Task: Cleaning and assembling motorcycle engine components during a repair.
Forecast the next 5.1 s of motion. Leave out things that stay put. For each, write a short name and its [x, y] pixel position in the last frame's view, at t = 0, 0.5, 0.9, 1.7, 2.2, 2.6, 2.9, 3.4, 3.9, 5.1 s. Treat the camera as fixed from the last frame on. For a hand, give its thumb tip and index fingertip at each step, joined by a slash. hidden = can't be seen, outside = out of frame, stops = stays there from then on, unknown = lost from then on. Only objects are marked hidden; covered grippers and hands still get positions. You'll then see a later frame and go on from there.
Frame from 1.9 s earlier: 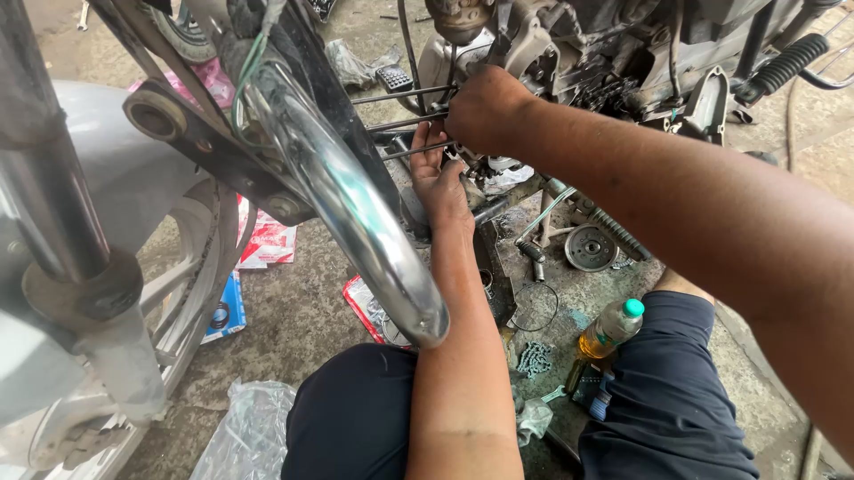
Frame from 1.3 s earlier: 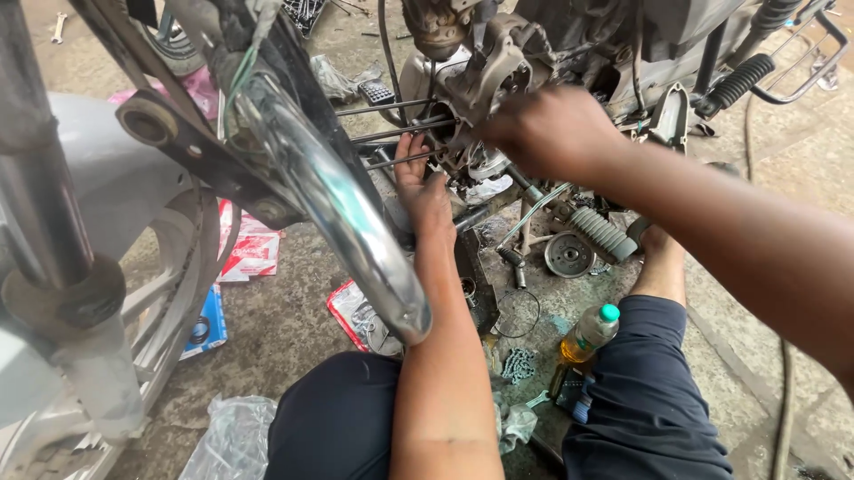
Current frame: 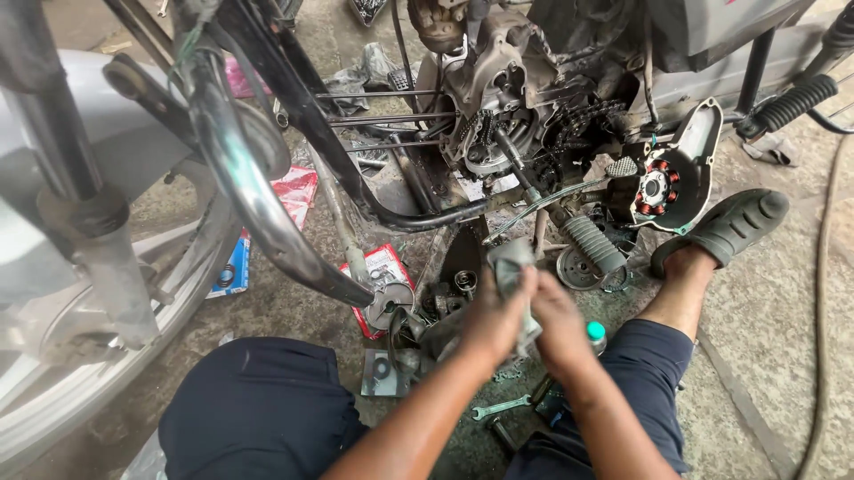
grey cloth rag: [511, 287] [483, 292] [456, 225] [457, 220] [455, 227] [456, 222] [456, 224] [456, 221] [456, 215] [471, 373]
red-handled scraper knife: hidden [550, 267] [605, 215] [601, 219] stops
left hand: [525, 264]/[508, 262] [493, 249]/[490, 259] [420, 171]/[387, 174] [436, 164]/[425, 145] [439, 166]/[423, 151] [444, 165]/[434, 165] [448, 169]/[440, 165] [452, 171]/[445, 164] [444, 163]/[434, 143] [509, 263]/[477, 243]
right hand: [525, 291]/[515, 282] [562, 288]/[570, 268] [609, 221]/[610, 218] [606, 222]/[606, 221] [605, 222]/[604, 221] [605, 222]/[603, 221] [603, 221]/[603, 219] [603, 220]/[603, 218] [605, 223]/[606, 223] [605, 224]/[608, 223]

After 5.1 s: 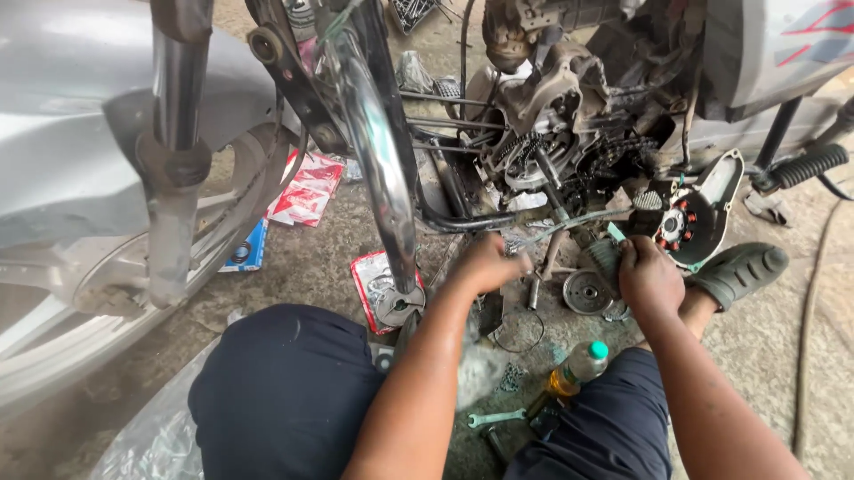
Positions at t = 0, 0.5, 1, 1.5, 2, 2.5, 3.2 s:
grey cloth rag: [478, 371] [478, 371] [478, 371] [479, 358] [481, 348] [489, 295] [459, 213]
red-handled scraper knife: [619, 237] [611, 242] [589, 166] [580, 237] [554, 282] [533, 319] [544, 346]
left hand: [532, 266]/[500, 246] [477, 158]/[454, 136] [483, 160]/[470, 129] [487, 165]/[463, 139] [484, 197]/[461, 180] [483, 272]/[467, 261] [422, 135]/[416, 129]
right hand: [627, 240]/[629, 240] [620, 247]/[626, 241] [588, 176]/[599, 163] [576, 249]/[586, 233] [466, 378]/[473, 354] [536, 328]/[525, 323] [539, 347]/[528, 351]

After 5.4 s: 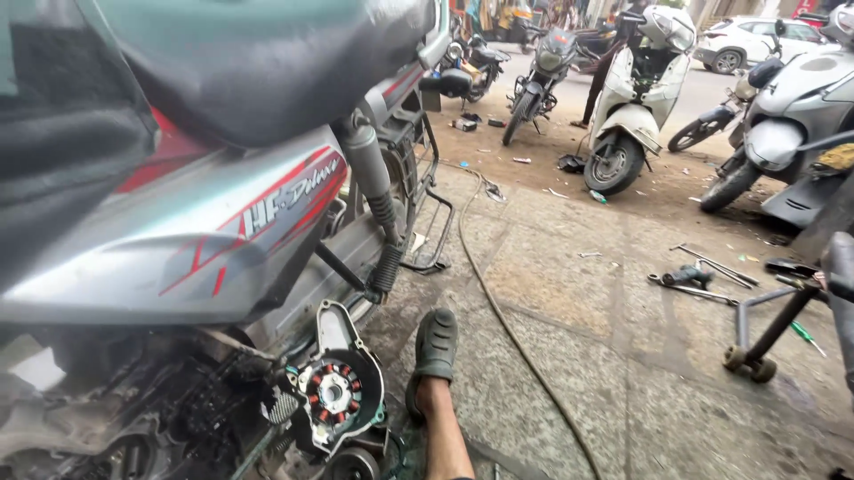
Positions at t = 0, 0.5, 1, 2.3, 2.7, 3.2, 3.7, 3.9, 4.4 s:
left hand: [197, 320]/[196, 313] [244, 317]/[243, 313] outside outside outside outside outside outside outside

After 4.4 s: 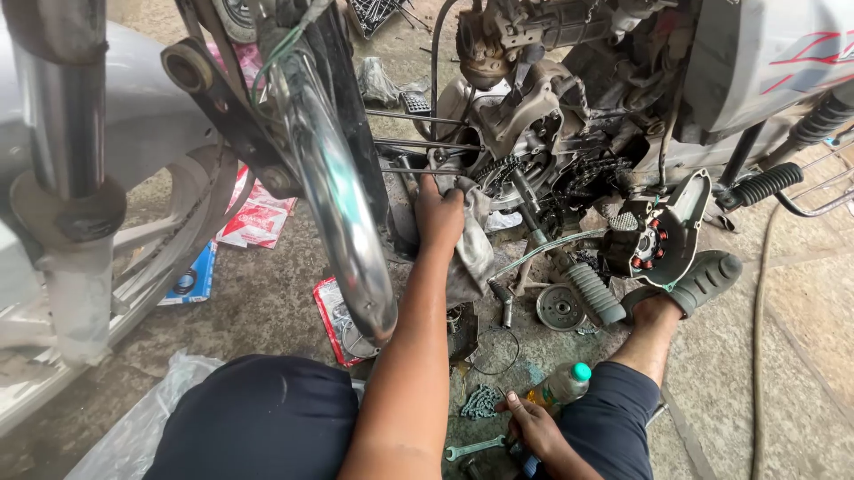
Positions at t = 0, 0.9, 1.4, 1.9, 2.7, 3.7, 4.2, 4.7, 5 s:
grey cloth rag: [470, 243] [536, 303] [634, 315] [467, 457] [505, 464] [449, 418] stops
red-handled scraper knife: [510, 403] [619, 303] [733, 300] [587, 164] [494, 153] [524, 144] [457, 132] [475, 124] [507, 180]
left hand: [456, 191]/[447, 174] [597, 278]/[569, 280] [677, 282]/[652, 263] [512, 447]/[505, 440] [592, 397]/[578, 375] [496, 476]/[497, 421] [512, 460]/[512, 413] [529, 331]/[520, 315] [475, 211]/[474, 213]
right hand: [512, 394]/[496, 413] [626, 317]/[617, 303] [733, 321]/[737, 294] [565, 177]/[572, 162] [477, 178]/[473, 171] [507, 163]/[508, 149] [459, 150]/[471, 147] [476, 149]/[480, 140] [486, 193]/[492, 188]

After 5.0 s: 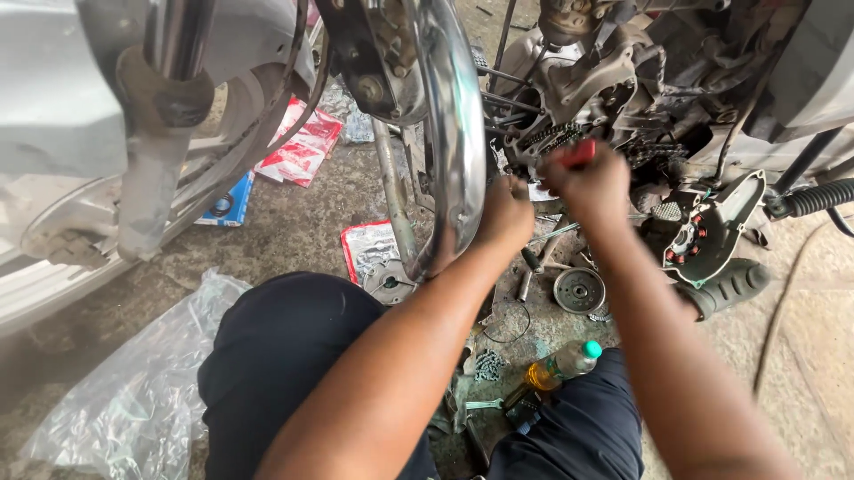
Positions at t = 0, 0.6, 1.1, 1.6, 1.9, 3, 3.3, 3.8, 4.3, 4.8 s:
red-handled scraper knife: [571, 156] [528, 200] [502, 166] [510, 174] [501, 167] [501, 164] [502, 163] [492, 159] [511, 163] [500, 155]
left hand: [524, 187]/[521, 190] [520, 177]/[525, 183] [505, 158]/[505, 157] [516, 165]/[510, 159] [502, 161]/[503, 155] [500, 158]/[505, 150] [501, 157]/[503, 149] [504, 154]/[496, 147] [524, 169]/[515, 151] [503, 150]/[507, 157]
right hand: [547, 167]/[553, 162] [530, 215]/[533, 210] [513, 226]/[520, 215] [517, 226]/[521, 218] [515, 226]/[519, 219] [513, 222]/[516, 219] stops

